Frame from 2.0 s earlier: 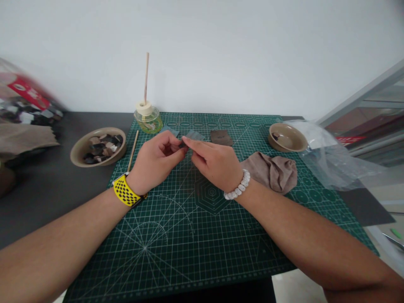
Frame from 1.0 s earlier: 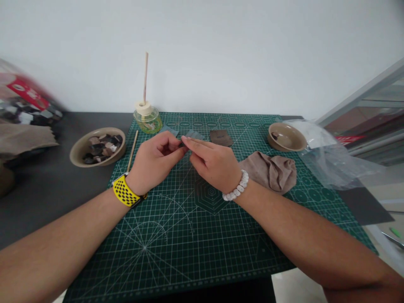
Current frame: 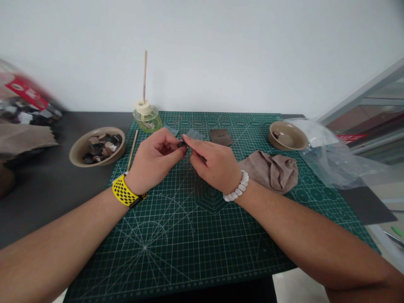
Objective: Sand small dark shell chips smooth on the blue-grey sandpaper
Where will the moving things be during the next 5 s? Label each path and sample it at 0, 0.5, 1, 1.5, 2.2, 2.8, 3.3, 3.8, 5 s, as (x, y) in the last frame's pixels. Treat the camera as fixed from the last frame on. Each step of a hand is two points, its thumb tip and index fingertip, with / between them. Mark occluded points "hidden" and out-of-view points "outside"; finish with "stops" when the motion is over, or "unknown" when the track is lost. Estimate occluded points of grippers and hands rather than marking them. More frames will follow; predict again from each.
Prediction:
grey sandpaper piece: (191, 150) (195, 157) (194, 157) (194, 156) (191, 150) (191, 151) (191, 152) (190, 153) (196, 144)
left hand: (185, 149)/(178, 150) (183, 150)/(174, 151) (182, 152)/(174, 153) (182, 152)/(177, 154) (185, 151)/(178, 153) (187, 153)/(178, 155) (187, 153)/(178, 155) (188, 154)/(179, 155) (189, 145)/(182, 138)

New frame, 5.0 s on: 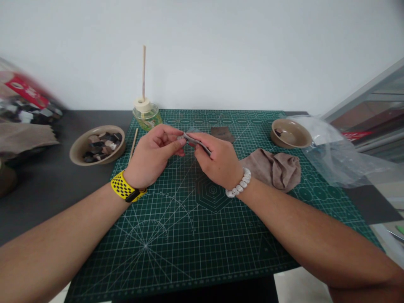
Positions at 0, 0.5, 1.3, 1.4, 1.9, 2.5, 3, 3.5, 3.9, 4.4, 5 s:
right hand: (196, 145)/(181, 136) (189, 145)/(183, 142) (185, 145)/(184, 145) stops

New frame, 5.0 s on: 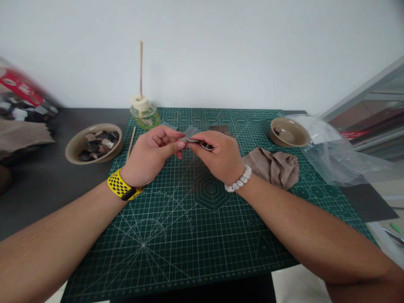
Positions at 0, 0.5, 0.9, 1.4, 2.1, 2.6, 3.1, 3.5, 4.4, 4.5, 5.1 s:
right hand: (183, 144)/(183, 144) (184, 144)/(183, 145) (185, 144)/(181, 143) (187, 143)/(190, 146) (183, 147)/(185, 147) (184, 143)/(186, 147) (186, 146)/(182, 146) (187, 145)/(185, 147) (191, 143)/(185, 142) stops

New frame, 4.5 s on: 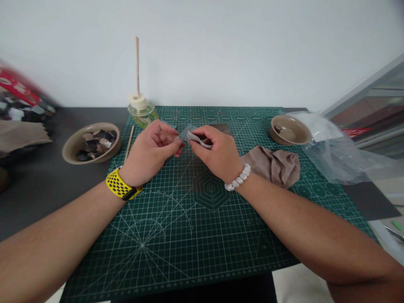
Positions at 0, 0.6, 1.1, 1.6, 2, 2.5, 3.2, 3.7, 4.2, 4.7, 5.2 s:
grey sandpaper piece: (199, 140) (196, 140) (195, 146) (193, 150) (194, 148) (193, 147) (194, 144) (193, 148) (193, 146) stops
left hand: (184, 143)/(177, 137) (190, 148)/(181, 140) (189, 147)/(182, 147) (181, 145)/(177, 148) (186, 143)/(177, 144) (185, 142)/(176, 141) (184, 141)/(176, 138) (182, 145)/(176, 142) (186, 141)/(174, 139) (184, 144)/(176, 144) (185, 143)/(173, 143)
right hand: (190, 142)/(185, 140) (191, 143)/(182, 140) (192, 145)/(178, 141) (188, 148)/(170, 138) (190, 146)/(174, 135) (192, 146)/(176, 133) (192, 145)/(180, 133) (190, 148)/(171, 135) (190, 146)/(175, 135) (192, 142)/(173, 132) (192, 145)/(175, 131)

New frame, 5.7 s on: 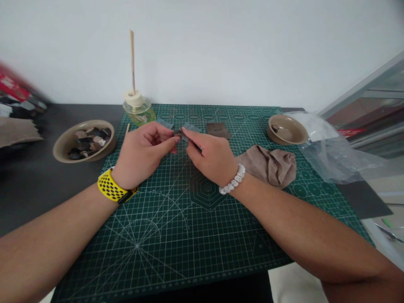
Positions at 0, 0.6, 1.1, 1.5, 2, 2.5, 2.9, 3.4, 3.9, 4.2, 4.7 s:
small dark shell chip: (178, 135) (177, 136) (177, 136) (178, 135) (175, 142) (178, 139) (172, 133) (172, 136) (178, 149) (185, 156) (186, 156)
grey sandpaper piece: (191, 142) (190, 146) (190, 145) (190, 143) (190, 144) (190, 145) (190, 145) (184, 158) stops
left hand: (179, 140)/(174, 140) (178, 141)/(174, 141) (181, 139)/(174, 140) (181, 140)/(172, 137) (176, 147)/(171, 149) (179, 144)/(174, 144) (177, 139)/(167, 135) (179, 141)/(175, 132) (185, 155)/(182, 148) (183, 165)/(183, 155) (185, 163)/(184, 156)
right hand: (189, 142)/(176, 129) (190, 143)/(174, 132) (191, 143)/(173, 130) (190, 144)/(177, 131) (188, 147)/(166, 135) (191, 145)/(173, 132) (187, 146)/(185, 140) (186, 149)/(191, 144) (176, 150)/(189, 149) (188, 157)/(190, 152) (187, 161)/(189, 155)

